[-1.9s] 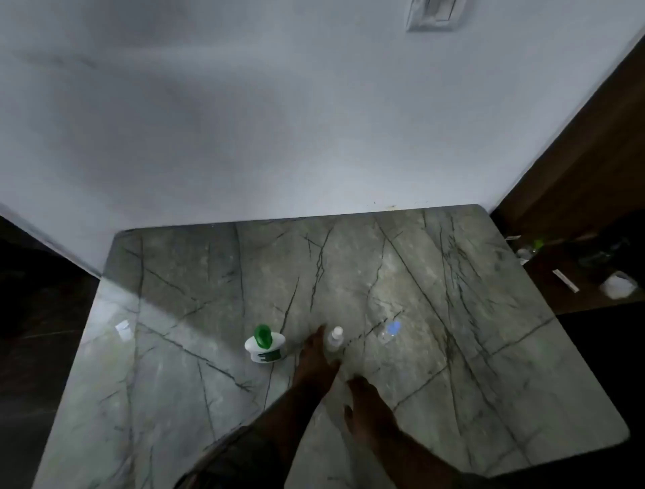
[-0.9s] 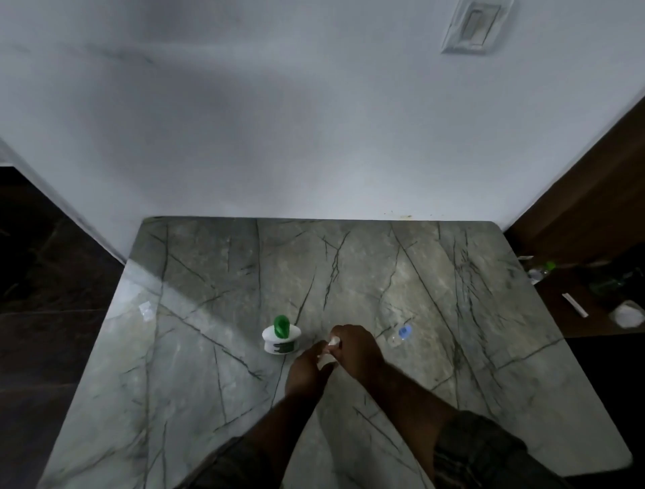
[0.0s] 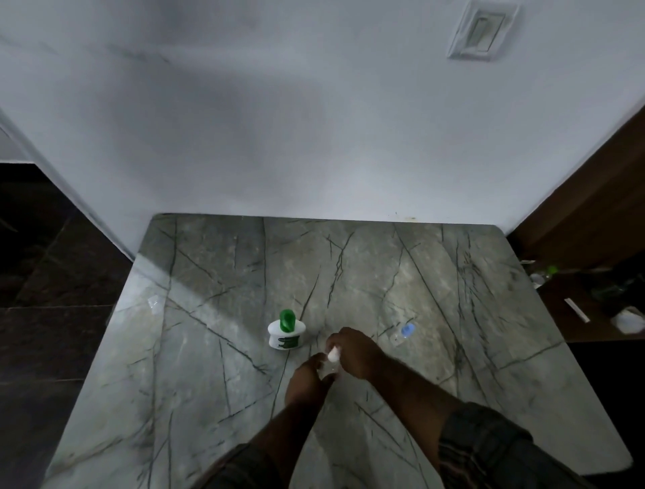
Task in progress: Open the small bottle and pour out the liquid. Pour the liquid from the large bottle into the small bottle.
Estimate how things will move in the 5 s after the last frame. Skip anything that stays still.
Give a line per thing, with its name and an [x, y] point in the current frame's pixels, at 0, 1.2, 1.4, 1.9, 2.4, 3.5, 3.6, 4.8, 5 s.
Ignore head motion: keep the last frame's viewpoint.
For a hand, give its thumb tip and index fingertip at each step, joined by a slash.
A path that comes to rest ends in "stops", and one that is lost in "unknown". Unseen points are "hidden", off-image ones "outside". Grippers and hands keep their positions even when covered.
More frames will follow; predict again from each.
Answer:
small clear plastic bottle: [328, 368] [330, 371] [324, 370] [320, 372] [317, 372] [291, 353] stops
white spray cap with tube: [334, 354] [343, 349] [361, 332] [376, 355] [390, 346] stops
left hand: [337, 374]/[327, 356] [338, 375]/[328, 360] [334, 377]/[324, 361] [331, 379]/[316, 361] [328, 377]/[314, 359] [304, 355]/[285, 339] [303, 353]/[285, 338] [298, 351]/[290, 346] [298, 352]/[291, 345]
right hand: [338, 358]/[331, 351] [337, 353]/[340, 348] [356, 337]/[357, 331] [378, 359]/[373, 364] [382, 364]/[382, 367] [283, 328]/[283, 312] [283, 329]/[283, 313] [281, 329]/[287, 318] [281, 330]/[287, 320]

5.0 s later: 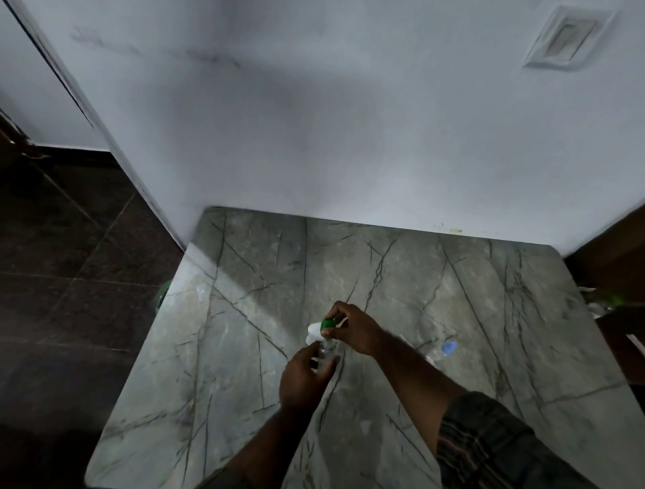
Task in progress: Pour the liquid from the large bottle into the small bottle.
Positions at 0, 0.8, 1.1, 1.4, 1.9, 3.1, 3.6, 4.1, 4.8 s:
left hand: [337, 356]/[330, 348] [336, 354]/[321, 338] [336, 354]/[323, 338] [336, 354]/[321, 337] [336, 357]/[319, 338] [335, 357]/[324, 340] stops

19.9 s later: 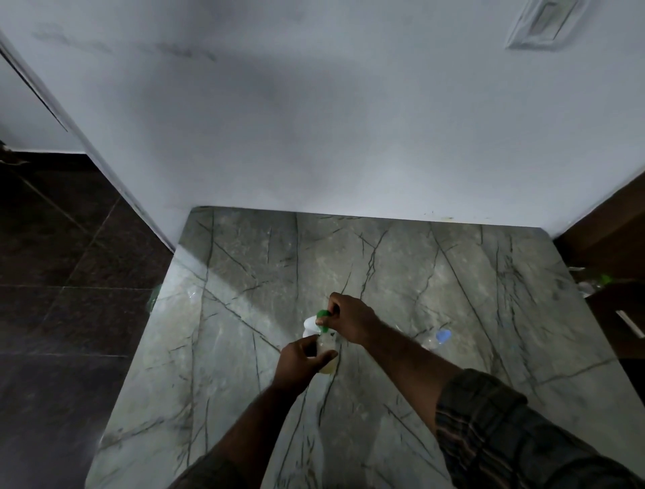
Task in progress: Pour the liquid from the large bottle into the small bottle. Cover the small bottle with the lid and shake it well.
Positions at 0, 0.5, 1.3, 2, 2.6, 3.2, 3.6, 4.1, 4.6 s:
left hand: [336, 353]/[330, 344] [335, 351]/[331, 342] [335, 352]/[330, 340] [335, 352]/[330, 339] [335, 350]/[329, 338] [333, 349]/[327, 337] [333, 353]/[326, 338] [331, 355]/[324, 340] [334, 369]/[328, 353]
right hand: [315, 319]/[332, 315] [315, 317]/[332, 314] [316, 318]/[333, 315] [317, 317]/[332, 313] [315, 317]/[332, 313] [314, 314]/[333, 313] [316, 312]/[334, 316] [422, 359]/[425, 363] [420, 363]/[428, 349]

